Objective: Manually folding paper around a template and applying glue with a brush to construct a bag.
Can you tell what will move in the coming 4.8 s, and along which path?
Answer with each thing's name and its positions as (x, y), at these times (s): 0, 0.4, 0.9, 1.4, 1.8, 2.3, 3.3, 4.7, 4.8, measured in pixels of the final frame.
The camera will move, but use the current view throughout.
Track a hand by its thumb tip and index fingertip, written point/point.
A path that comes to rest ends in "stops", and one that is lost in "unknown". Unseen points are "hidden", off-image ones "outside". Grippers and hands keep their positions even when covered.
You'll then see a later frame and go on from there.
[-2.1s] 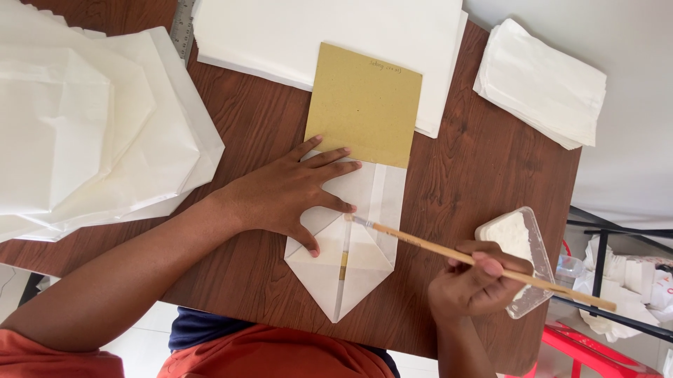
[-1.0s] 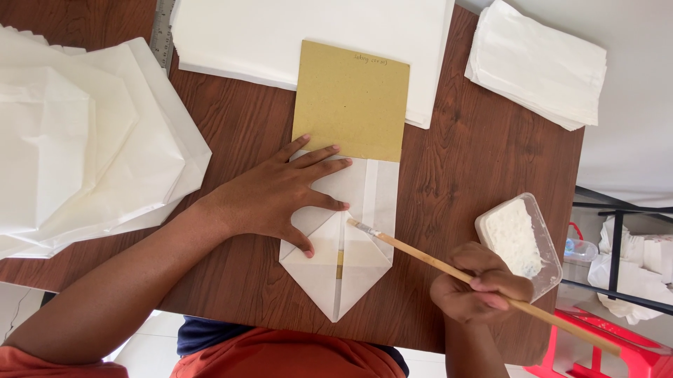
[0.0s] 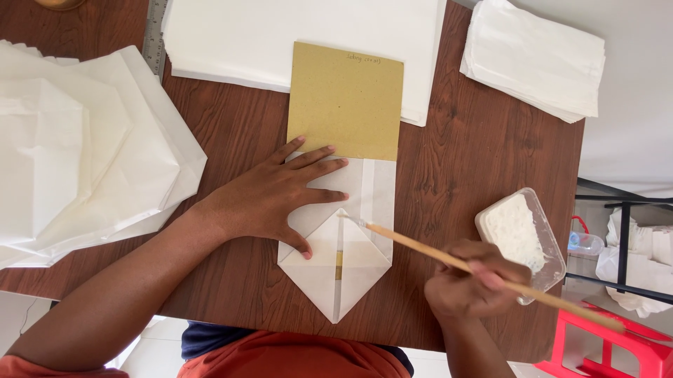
wooden-handled glue brush: (480, 271) (477, 278) (503, 283) (480, 245) (490, 266) (492, 264) (537, 232) (552, 240) (552, 240)
white paper bag around a cardboard template: (342, 200) (342, 200) (342, 200) (342, 200) (342, 200) (342, 200) (323, 173) (342, 196) (343, 197)
left hand: (310, 259)/(344, 200) (315, 257)/(344, 210) (315, 258)/(344, 209) (315, 258)/(346, 201) (315, 259)/(346, 197) (316, 257)/(347, 196) (296, 235)/(301, 224) (312, 246)/(306, 243) (311, 245)/(305, 243)
right hand: (494, 270)/(480, 266) (497, 287)/(476, 274) (523, 292)/(497, 277) (506, 240)/(483, 243) (520, 276)/(496, 263) (515, 269)/(487, 259) (583, 217)/(574, 248) (364, 244)/(367, 243) (365, 244)/(367, 242)

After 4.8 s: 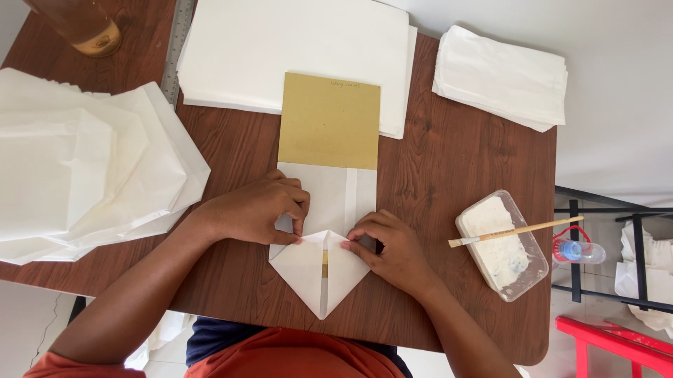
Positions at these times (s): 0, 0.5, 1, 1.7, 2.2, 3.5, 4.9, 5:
left hand: (297, 242)/(292, 241) (296, 242)/(297, 241) (290, 241)/(293, 241) (295, 243)/(297, 245) (296, 243)/(299, 245) (301, 253)/(305, 250) (306, 239)/(306, 240) (303, 235)/(305, 236)
right hand: (347, 241)/(348, 239) (351, 241)/(347, 238) (352, 239)/(349, 237) (354, 239)/(347, 235) (357, 240)/(349, 238) (332, 264)/(336, 270) (355, 238)/(354, 239) (356, 238)/(353, 239)

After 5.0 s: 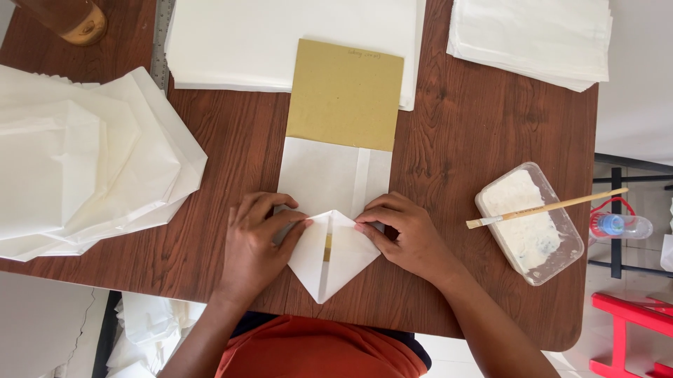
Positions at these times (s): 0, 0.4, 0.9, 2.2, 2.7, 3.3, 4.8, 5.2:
left hand: (302, 222)/(304, 223) (300, 216)/(307, 211) (294, 217)/(297, 217) (289, 228)/(301, 228) (288, 228)/(301, 232) (290, 234)/(311, 233) (314, 236)/(313, 231) (316, 246)/(311, 232)
right hand: (359, 223)/(355, 224) (361, 218)/(355, 219) (356, 221)/(352, 220) (359, 224)/(348, 229) (364, 225)/(350, 240) (367, 230)/(338, 231) (337, 235)/(350, 224) (343, 230)/(357, 213)

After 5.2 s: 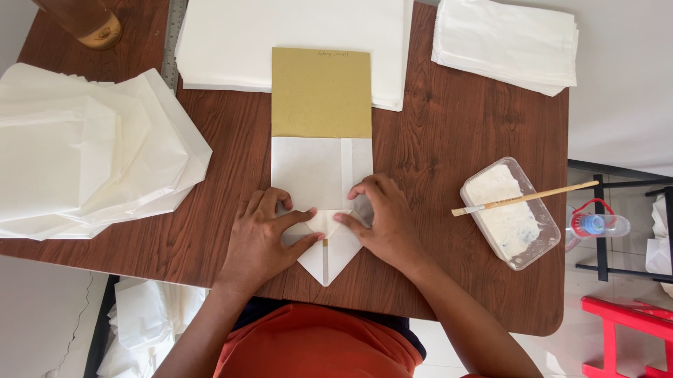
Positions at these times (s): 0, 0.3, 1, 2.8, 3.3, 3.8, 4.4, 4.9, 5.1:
wooden-handled glue brush: (525, 197) (525, 197) (525, 197) (608, 242) (587, 247) (618, 241) (502, 223) (412, 254) (403, 258)
white paper bag around a cardboard template: (323, 172) (324, 172) (324, 175) (413, 132) (413, 132) (333, 128) (302, 129) (308, 128) (308, 128)
left hand: (314, 232)/(310, 219) (307, 221)/(306, 220) (291, 199)/(280, 162) unknown
right hand: (339, 217)/(352, 201) (358, 203)/(355, 199) (362, 199)/(371, 181) outside/(641, 240) (663, 258)/(618, 245) outside/(665, 248) (544, 221)/(514, 221) (451, 266)/(428, 259) (430, 266)/(412, 262)

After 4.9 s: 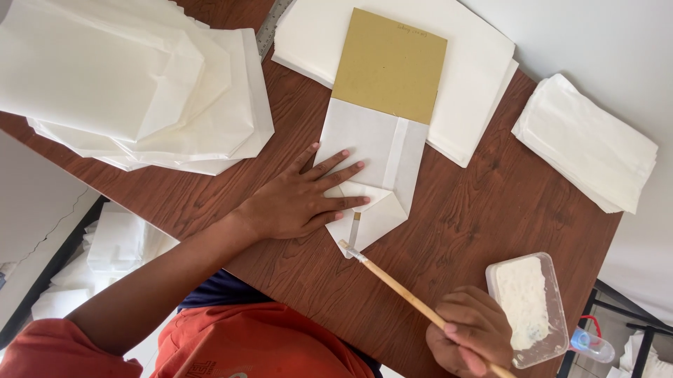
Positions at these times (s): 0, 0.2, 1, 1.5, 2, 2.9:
wooden-handled glue brush: (429, 313) (420, 313) (460, 322) (477, 304) (429, 326) (427, 326)
right hand: (478, 352)/(453, 331) (455, 341)/(436, 328) (504, 368)/(471, 330) (501, 311)/(471, 295) (458, 361)/(439, 334) (445, 352)/(435, 334)

